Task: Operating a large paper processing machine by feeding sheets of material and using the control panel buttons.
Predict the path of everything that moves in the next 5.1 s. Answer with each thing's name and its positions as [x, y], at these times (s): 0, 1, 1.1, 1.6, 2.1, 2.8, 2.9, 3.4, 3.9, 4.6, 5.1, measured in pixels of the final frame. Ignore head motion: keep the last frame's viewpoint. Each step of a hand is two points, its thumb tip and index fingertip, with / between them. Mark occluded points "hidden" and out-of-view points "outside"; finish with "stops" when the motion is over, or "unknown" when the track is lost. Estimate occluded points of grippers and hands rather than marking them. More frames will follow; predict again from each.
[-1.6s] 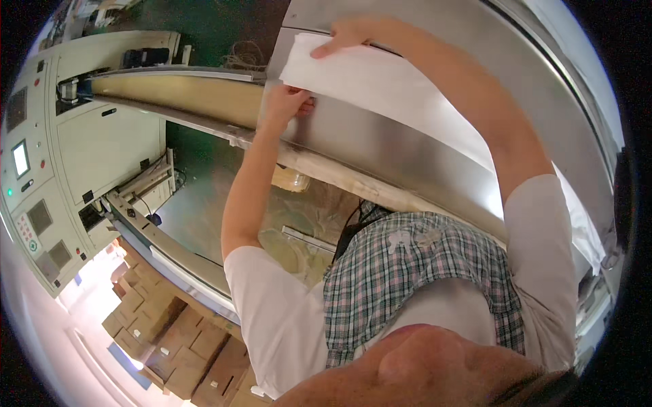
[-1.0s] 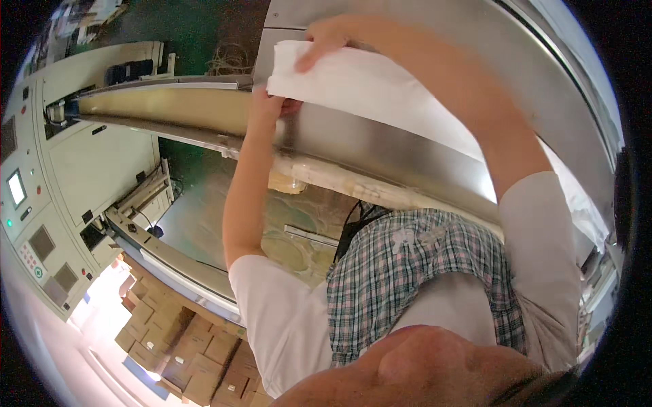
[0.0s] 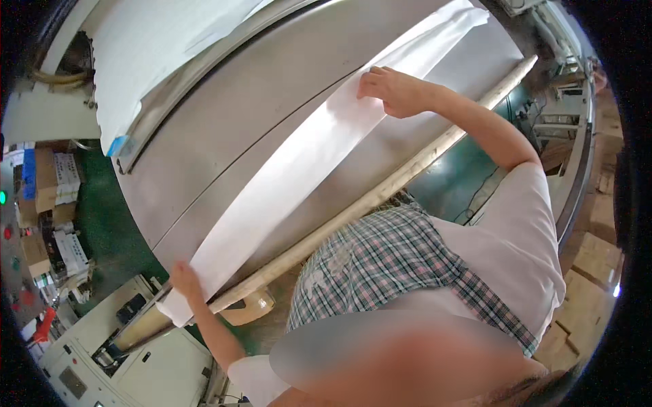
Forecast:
long stack of folded white paper: [318, 146] [418, 45] [419, 43] [415, 47] [399, 62] [364, 114] [359, 114] [342, 174] [281, 219] [232, 281] [193, 333]
left hand: [177, 263]/[179, 264] [216, 215]/[204, 216] [227, 203]/[211, 204] [231, 199]/[215, 200] [212, 228]/[201, 228] [214, 232]/[206, 235] [215, 230]/[208, 233] [219, 247]/[204, 245] [226, 251]/[217, 249] [258, 211]/[243, 211] [273, 210]/[254, 213]
right hand: [385, 100]/[362, 100] [470, 12]/[471, 3] [473, 8]/[476, 3] [441, 16]/[441, 15] [438, 20]/[434, 14] [430, 52]/[427, 45] [432, 46]/[427, 37] [438, 89]/[421, 78] [427, 119]/[391, 111] [387, 123]/[384, 120] [318, 101]/[317, 101]

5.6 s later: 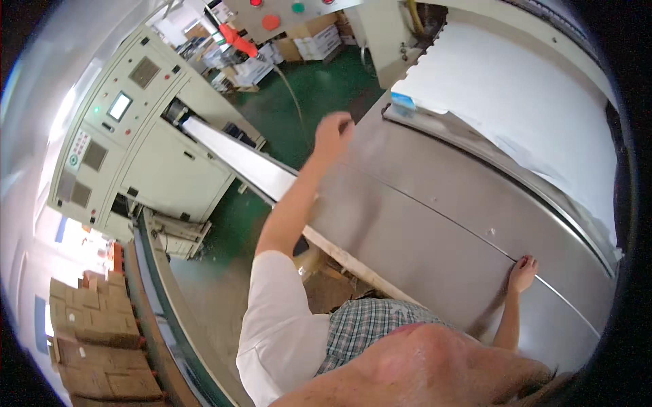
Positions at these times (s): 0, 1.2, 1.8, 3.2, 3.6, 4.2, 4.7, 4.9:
left hand: [349, 125]/[346, 118] outside outside [279, 191]/[406, 208] [266, 181]/[384, 199] [265, 195]/[347, 221] [213, 222]/[250, 183] [215, 218]/[243, 180]
right hand: [525, 259]/[527, 256] [523, 273]/[531, 269] stops

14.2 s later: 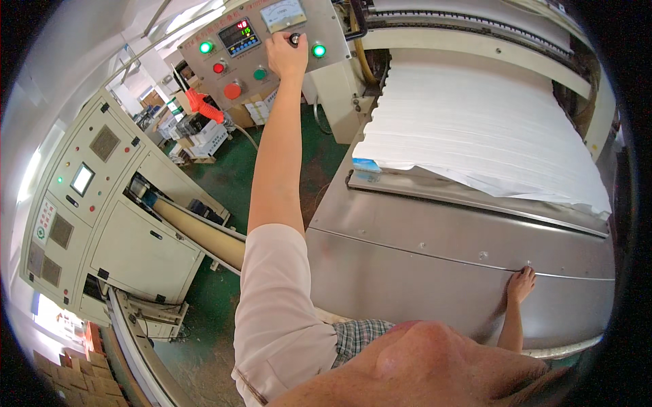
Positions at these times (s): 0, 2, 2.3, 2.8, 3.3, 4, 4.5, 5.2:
left hand: [305, 37]/[287, 37] [305, 39]/[287, 37] [306, 39]/[288, 36] [300, 101]/[277, 88] [228, 373]/[223, 374] [227, 395]/[229, 397] [199, 367]/[202, 366] [189, 317]/[189, 319]

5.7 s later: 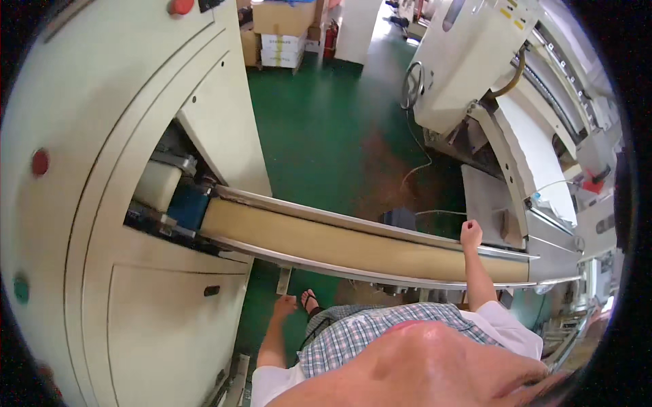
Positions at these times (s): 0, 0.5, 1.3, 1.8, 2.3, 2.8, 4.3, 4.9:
left hand: [293, 299]/[294, 302] [291, 316]/[286, 317] unknown
right hand: [467, 221]/[468, 225] [472, 226]/[471, 228] [447, 391]/[445, 390] [454, 393]/[452, 393] [484, 376]/[481, 376] [523, 350]/[522, 349] [555, 242]/[556, 241] [554, 243]/[554, 242]

